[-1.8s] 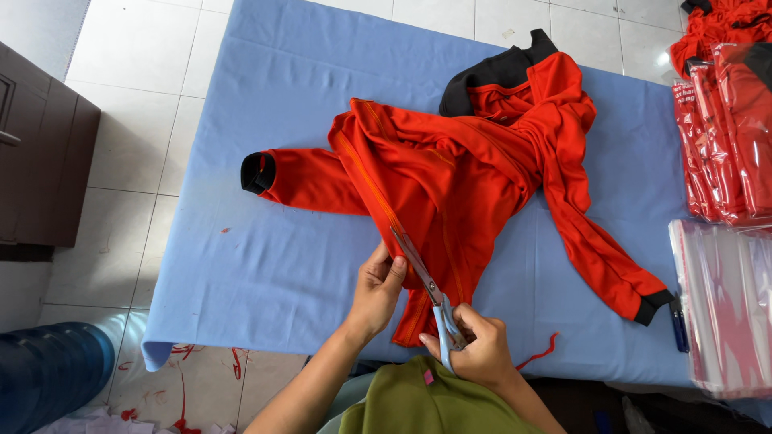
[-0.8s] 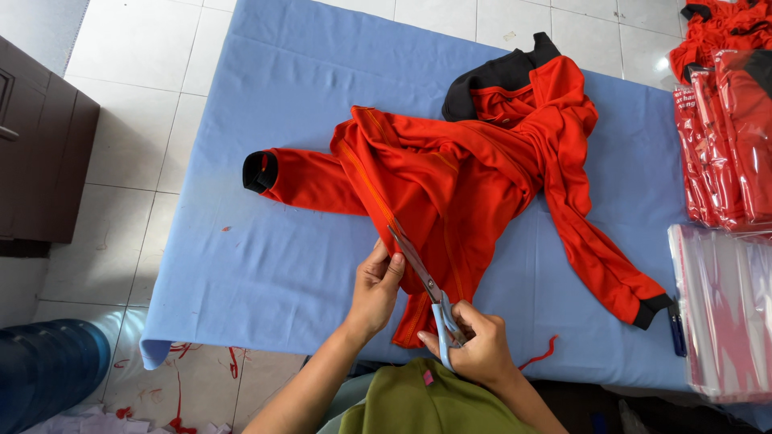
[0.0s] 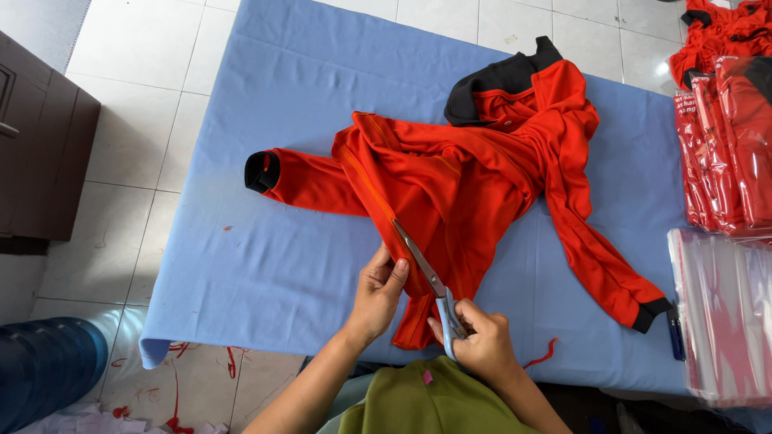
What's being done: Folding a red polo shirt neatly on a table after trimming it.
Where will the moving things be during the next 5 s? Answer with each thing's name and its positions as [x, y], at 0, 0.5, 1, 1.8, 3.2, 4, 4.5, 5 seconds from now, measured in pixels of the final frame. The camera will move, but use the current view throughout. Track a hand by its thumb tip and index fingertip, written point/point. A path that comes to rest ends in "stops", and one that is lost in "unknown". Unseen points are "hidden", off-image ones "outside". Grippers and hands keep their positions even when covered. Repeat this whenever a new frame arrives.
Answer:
scissors with light blue handles: [439, 289] [435, 290] [433, 285] [430, 280] [432, 271] [427, 268] stops
left hand: [407, 265]/[416, 239] [398, 254]/[408, 238] [398, 257]/[409, 237] [394, 249]/[406, 234] [388, 244]/[398, 241] [386, 243]/[396, 230] [380, 238]/[390, 231] [386, 245]/[394, 239]
right hand: [433, 330]/[464, 336] [424, 339]/[460, 337] [422, 332]/[458, 329] [417, 330]/[455, 321] [430, 311]/[458, 312] [420, 313]/[452, 306] [416, 325]/[455, 309] [416, 318]/[452, 305]

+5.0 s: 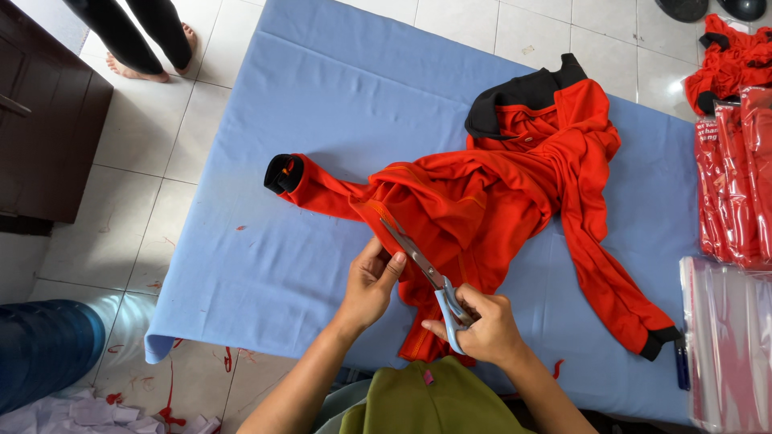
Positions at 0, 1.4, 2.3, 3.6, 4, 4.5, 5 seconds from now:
scissors with light blue handles: [439, 283] [439, 287] [439, 285] [438, 292] [437, 297] stops
left hand: [403, 259]/[411, 254] [390, 249]/[399, 244] [405, 261]/[414, 255] [376, 235]/[382, 269] [378, 237]/[395, 254] [383, 240]/[398, 261] [396, 246]/[406, 243]
right hand: [426, 333]/[464, 323] [427, 336]/[466, 329] [427, 329]/[464, 328] [417, 337]/[458, 333] [414, 343]/[457, 340] [416, 344]/[457, 344] [416, 348]/[455, 349]

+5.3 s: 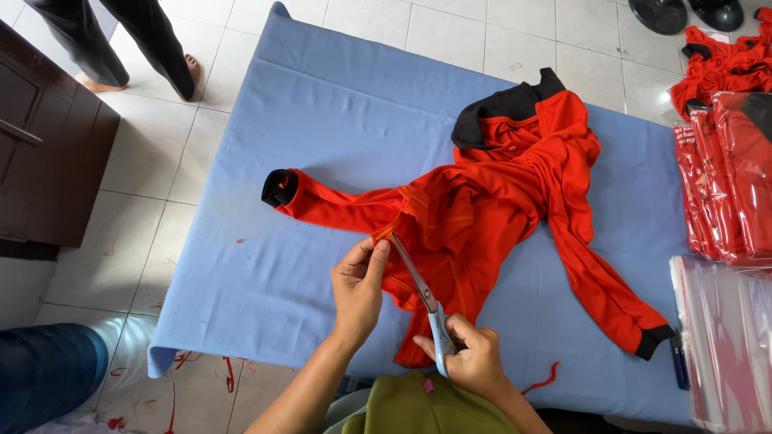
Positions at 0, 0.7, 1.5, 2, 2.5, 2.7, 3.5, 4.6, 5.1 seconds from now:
scissors with light blue handles: [431, 304] [462, 253] [457, 268] [495, 273] [487, 262] [490, 262] [453, 349] [448, 345] [605, 352]
thin red fabric strip: hidden hidden hidden hidden hidden hidden [437, 345] [411, 304] [367, 320]
left hand: [385, 251]/[395, 250] [391, 284]/[411, 298] [414, 294]/[430, 301] [415, 293]/[430, 295] [430, 298]/[439, 296] [429, 298]/[441, 299] [411, 283]/[414, 285] [398, 288]/[401, 290] unknown
right hand: [417, 349]/[453, 353] [425, 291]/[441, 283] [429, 296]/[448, 288] [459, 284]/[474, 280] [445, 303]/[469, 296] [450, 313]/[475, 299] [473, 425]/[464, 390] [449, 410]/[474, 396] [591, 393]/[591, 362]

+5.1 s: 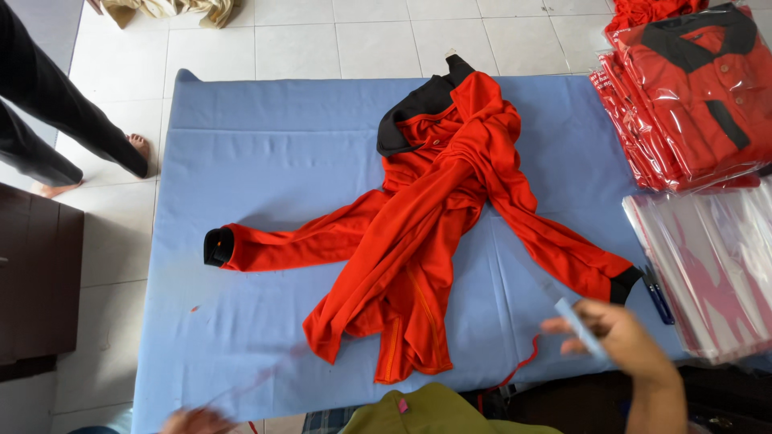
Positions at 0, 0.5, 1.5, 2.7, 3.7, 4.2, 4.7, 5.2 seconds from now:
red polo shirt with black collar: [428, 217] [428, 217] [387, 285] [394, 314] [393, 326] stops
scissors with light blue handles: [567, 313] [604, 176] [596, 186] stops
thin red fabric strip: [322, 353] [290, 378] stops
right hand: [563, 358]/[558, 326] [596, 223]/[623, 211] [514, 271]/[502, 277] [440, 326]/[413, 322] [426, 401]/[417, 390] [401, 351]/[414, 350] [418, 362]/[424, 349] [644, 305]/[655, 295]

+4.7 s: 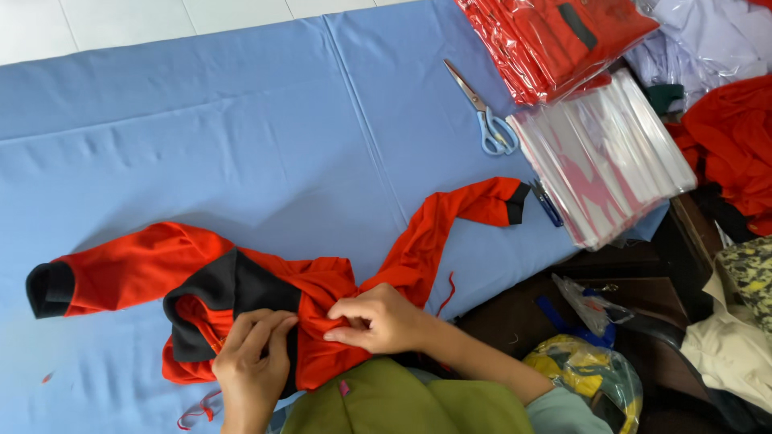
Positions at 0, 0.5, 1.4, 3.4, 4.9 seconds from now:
red polo shirt with black collar: [302, 307] [284, 314] [269, 312] [331, 168] [334, 202]
small dark blue thread snips: [546, 204] [536, 202] [299, 331] hidden [261, 215]
left hand: [285, 321]/[292, 324] [262, 330]/[270, 343] [258, 342]/[268, 351] outside [193, 322]/[203, 316]
right hand: [330, 343]/[334, 328] [537, 213]/[544, 201] [309, 346]/[321, 338] [562, 16]/outside [259, 233]/[249, 218]

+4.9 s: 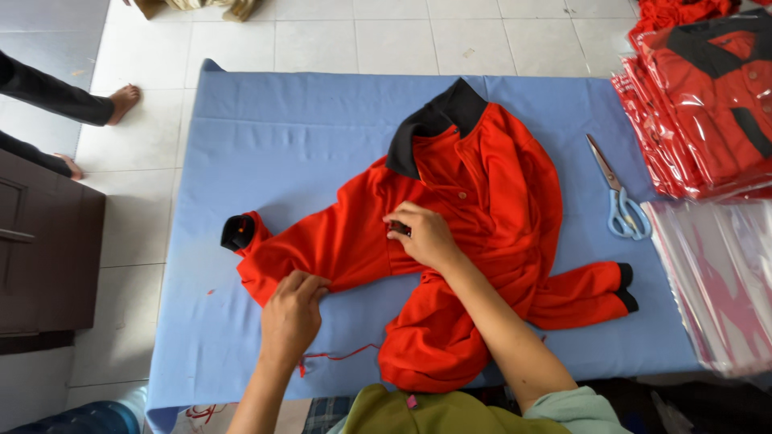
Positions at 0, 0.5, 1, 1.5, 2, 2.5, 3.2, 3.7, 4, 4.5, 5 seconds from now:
red polo shirt with black collar: [458, 235] [411, 233] [386, 237] [418, 265] [418, 259] [430, 214] [435, 206] [435, 210] [432, 208] stops
small dark blue thread snips: [399, 227] [572, 315] [513, 234] [476, 183] [450, 148] [466, 125] [456, 172] [455, 178] [450, 178] stops
left hand: [320, 293]/[327, 292] [176, 294]/[189, 263] [361, 356]/[346, 340] outside [315, 214]/[275, 198] [421, 165]/[415, 164] [422, 178]/[435, 161] [435, 181]/[436, 174] [434, 177]/[434, 174] [432, 176]/[432, 174] [434, 165]/[437, 164]
right hand: [389, 241]/[386, 226] [566, 305]/[567, 335] [542, 305]/[555, 295] [623, 231]/[631, 223] [432, 167]/[450, 152] [451, 128]/[460, 136] [448, 174]/[454, 170] [446, 183]/[454, 178] [443, 187]/[449, 181] [439, 177]/[443, 173] [442, 171]/[446, 170]

